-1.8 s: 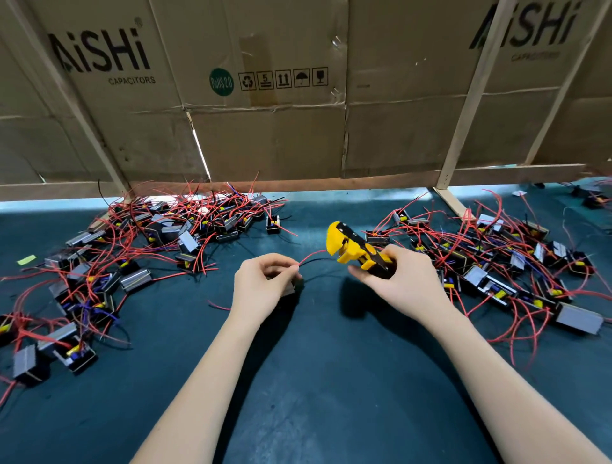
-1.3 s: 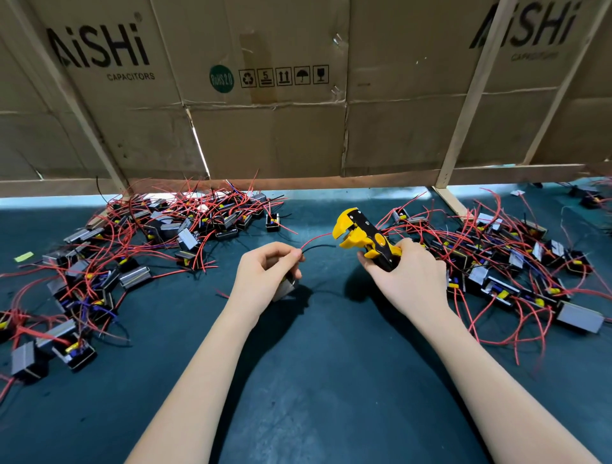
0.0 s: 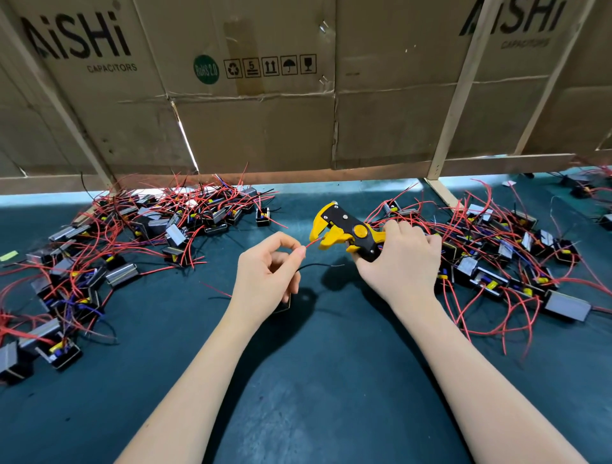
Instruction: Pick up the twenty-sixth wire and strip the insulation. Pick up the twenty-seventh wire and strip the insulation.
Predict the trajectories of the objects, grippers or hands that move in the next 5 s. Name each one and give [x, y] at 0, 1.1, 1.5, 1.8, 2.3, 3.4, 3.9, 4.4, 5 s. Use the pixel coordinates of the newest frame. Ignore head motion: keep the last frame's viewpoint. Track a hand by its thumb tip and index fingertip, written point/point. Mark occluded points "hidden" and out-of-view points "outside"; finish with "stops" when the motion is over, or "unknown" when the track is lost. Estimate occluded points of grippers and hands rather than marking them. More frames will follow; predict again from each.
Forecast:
yellow and black wire stripper: [348, 232] [359, 233] [353, 235] [348, 235] [348, 233] [370, 223] [331, 259] [373, 234] [363, 229]
small metal module with wires: [282, 303] [276, 302] [281, 306] [284, 306] [287, 307] [367, 267] [428, 272] hidden hidden
small metal module with wires: [176, 234] [176, 234] [176, 234] [176, 234] [176, 234] [183, 238] [265, 246] [284, 277] [287, 280]
left hand: [300, 248]/[299, 259] [298, 249]/[300, 264] [300, 250]/[302, 267] [301, 254]/[302, 271] [307, 259]/[305, 273] [204, 260]/[202, 248] [267, 259]/[273, 234] [299, 278]/[299, 262] [304, 265]/[301, 269]
right hand: [352, 250]/[386, 245] [363, 252]/[396, 245] [359, 254]/[391, 248] [354, 255]/[385, 251] [357, 254]/[385, 254] [373, 242]/[402, 241] [338, 271]/[363, 256] [401, 257]/[416, 241] [379, 251]/[399, 235]

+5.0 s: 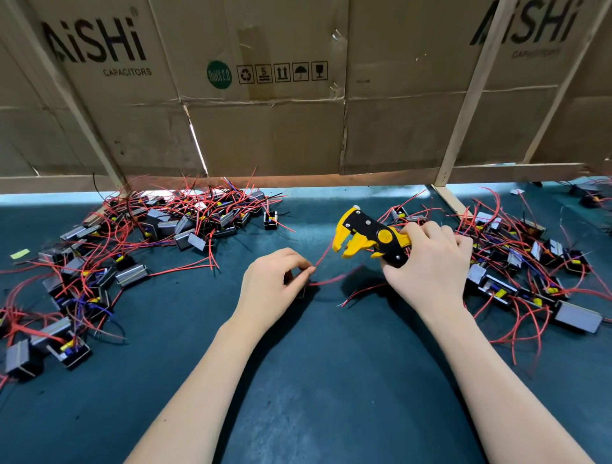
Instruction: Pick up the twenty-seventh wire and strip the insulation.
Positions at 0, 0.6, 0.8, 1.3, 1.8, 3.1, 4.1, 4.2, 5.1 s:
yellow and black wire stripper: [371, 235] [372, 237] [371, 240] [370, 238] [377, 235] [373, 239] [374, 240] [374, 240] [366, 247]
small metal module with wires: [296, 284] [292, 283] [299, 292] [298, 283] [298, 285] [307, 286] [298, 284] [295, 282] [315, 293]
left hand: [312, 269]/[309, 273] [307, 264]/[307, 263] [308, 264]/[308, 263] [319, 267]/[319, 270] [289, 265]/[282, 271] [329, 278]/[326, 246] [314, 284]/[310, 285] [313, 280]/[310, 282] [319, 264]/[322, 270]
right hand: [387, 257]/[408, 242] [382, 261]/[408, 243] [381, 261]/[407, 249] [378, 258]/[406, 247] [382, 253]/[411, 246] [378, 255]/[405, 249] [379, 258]/[405, 250] [379, 258]/[405, 250] [376, 265]/[400, 256]

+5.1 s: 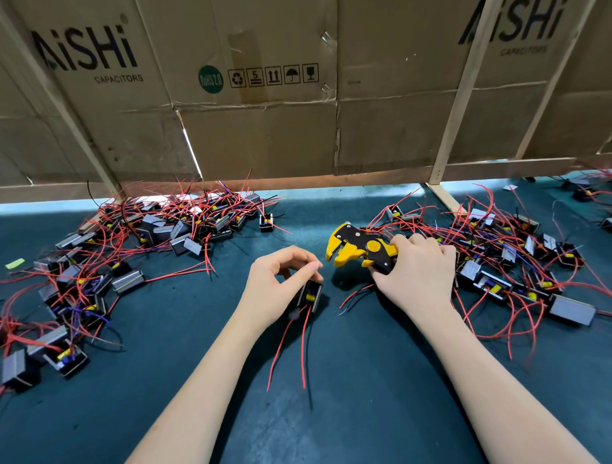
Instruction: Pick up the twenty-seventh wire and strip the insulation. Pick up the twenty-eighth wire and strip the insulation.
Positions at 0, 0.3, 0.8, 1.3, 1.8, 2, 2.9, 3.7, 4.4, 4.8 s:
yellow and black wire stripper: [361, 247] [364, 245] [363, 247] [356, 253] [352, 256] [349, 258] [348, 258] [358, 249] stops
small metal module with wires: [310, 294] [313, 293] [315, 292] [317, 291] [316, 287] [313, 293] [311, 287] [304, 287] [299, 275] [304, 287]
left hand: [315, 265]/[317, 271] [317, 264]/[319, 270] [318, 262]/[322, 264] [311, 280]/[310, 274] [309, 271]/[309, 274] [311, 274]/[310, 277] [310, 278]/[307, 278] [330, 292]/[327, 292] [320, 272]/[321, 272] [325, 284]/[323, 287]
right hand: [372, 264]/[396, 255] [373, 263]/[397, 253] [374, 264]/[398, 254] [368, 273]/[391, 254] [369, 276]/[390, 260] [366, 278]/[388, 261] [353, 270]/[385, 271] [364, 263]/[393, 252] stops

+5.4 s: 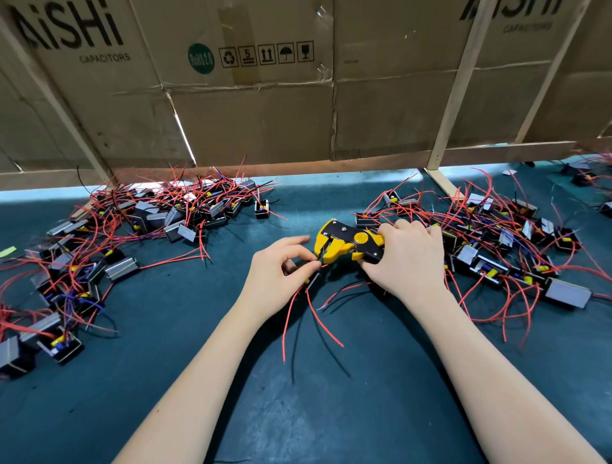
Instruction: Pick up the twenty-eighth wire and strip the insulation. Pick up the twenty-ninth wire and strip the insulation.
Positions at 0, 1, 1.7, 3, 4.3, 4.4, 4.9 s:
yellow and black wire stripper: [350, 242] [343, 244] [408, 194] [423, 185] [396, 214] [390, 212] [380, 209]
small metal module with wires: [305, 276] [300, 273] [362, 214] [362, 226] [362, 226] [362, 226] hidden
small metal module with wires: [121, 269] [121, 269] [121, 269] [250, 224] [274, 264] [277, 266] [281, 266]
left hand: [316, 265]/[316, 269] [311, 265]/[305, 269] [289, 244]/[276, 213] [253, 218]/[258, 212] [291, 266]/[288, 257] [293, 263]/[294, 254] [299, 258]/[300, 260]
right hand: [358, 257]/[384, 246] [355, 255]/[380, 257] [405, 213]/[427, 219] [413, 199]/[434, 208] [375, 207]/[368, 234] [367, 213]/[363, 239] [360, 217]/[353, 233]

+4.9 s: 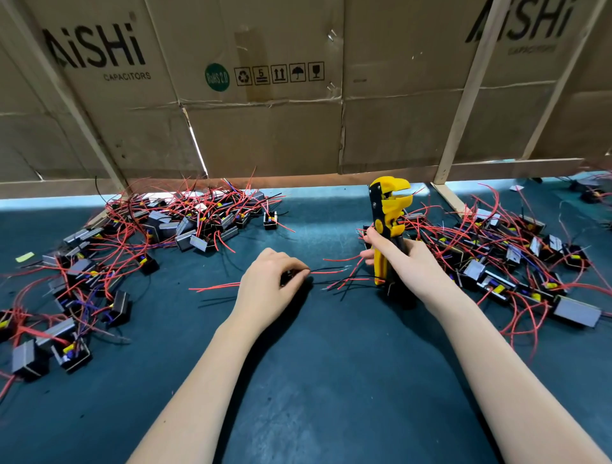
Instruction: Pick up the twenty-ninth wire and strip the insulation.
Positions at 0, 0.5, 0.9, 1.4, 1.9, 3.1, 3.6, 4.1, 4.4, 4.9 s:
yellow and black wire stripper: [387, 223] [371, 229] [371, 236] [366, 237] [360, 238] [362, 238] [352, 245] [349, 249] [356, 240] [352, 277]
small metal module with wires: [289, 277] [280, 272] [280, 273] [287, 291] [287, 281] [273, 261] [276, 262] [277, 262] [266, 261] [275, 271]
left hand: [307, 270]/[307, 272] [302, 258]/[305, 268] [297, 260]/[301, 263] [313, 272]/[311, 280] [309, 270]/[308, 280] [287, 243]/[282, 257] [289, 244]/[283, 258] [290, 246]/[283, 260] [277, 242]/[274, 254] [271, 264]/[255, 252]
right hand: [367, 231]/[360, 247] [365, 245]/[394, 246] [374, 252]/[404, 244] [373, 258]/[406, 249] [366, 259]/[398, 246] [368, 259]/[399, 247] [361, 267]/[390, 252] [350, 271]/[384, 272] [357, 259]/[389, 254] [354, 294]/[382, 285]

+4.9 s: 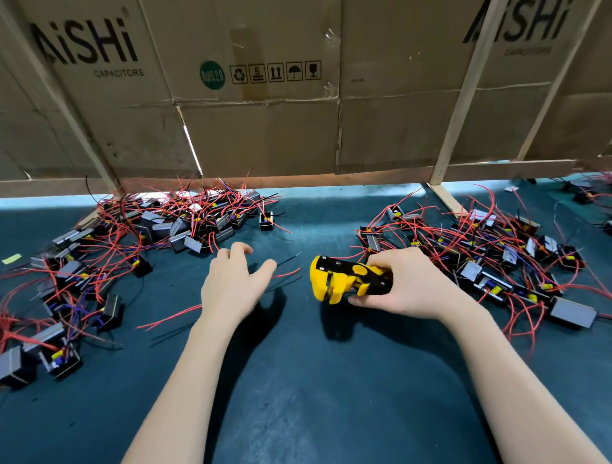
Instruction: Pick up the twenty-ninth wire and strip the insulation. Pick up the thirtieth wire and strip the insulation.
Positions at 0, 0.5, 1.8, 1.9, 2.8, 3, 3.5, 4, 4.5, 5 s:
yellow and black wire stripper: [350, 278] [392, 217] [414, 208] [398, 210] [363, 234] [381, 229] [369, 227] [361, 239] [349, 247] [341, 256]
small metal module with wires: [272, 273] [280, 284] hidden hidden hidden hidden hidden hidden hidden hidden
small metal module with wires: [193, 245] [193, 245] [212, 257] [224, 260] [280, 329] [299, 311] [293, 285] [294, 294] [305, 301] [305, 302]
left hand: [267, 265]/[251, 253] [301, 286]/[285, 259] [217, 262]/[211, 260] [235, 269]/[225, 270] [304, 279]/[302, 286] [286, 254]/[277, 255] [310, 297]/[312, 279] [298, 278]/[300, 280] [311, 288]/[306, 292] [314, 287]/[308, 295]
right hand: [352, 296]/[380, 287] [387, 235]/[415, 240] [386, 216]/[392, 244] [380, 220]/[390, 239] [343, 245]/[338, 269] [350, 236]/[349, 266] [353, 243]/[372, 261] [359, 255]/[392, 259] [359, 266]/[391, 250] [359, 269]/[384, 255]

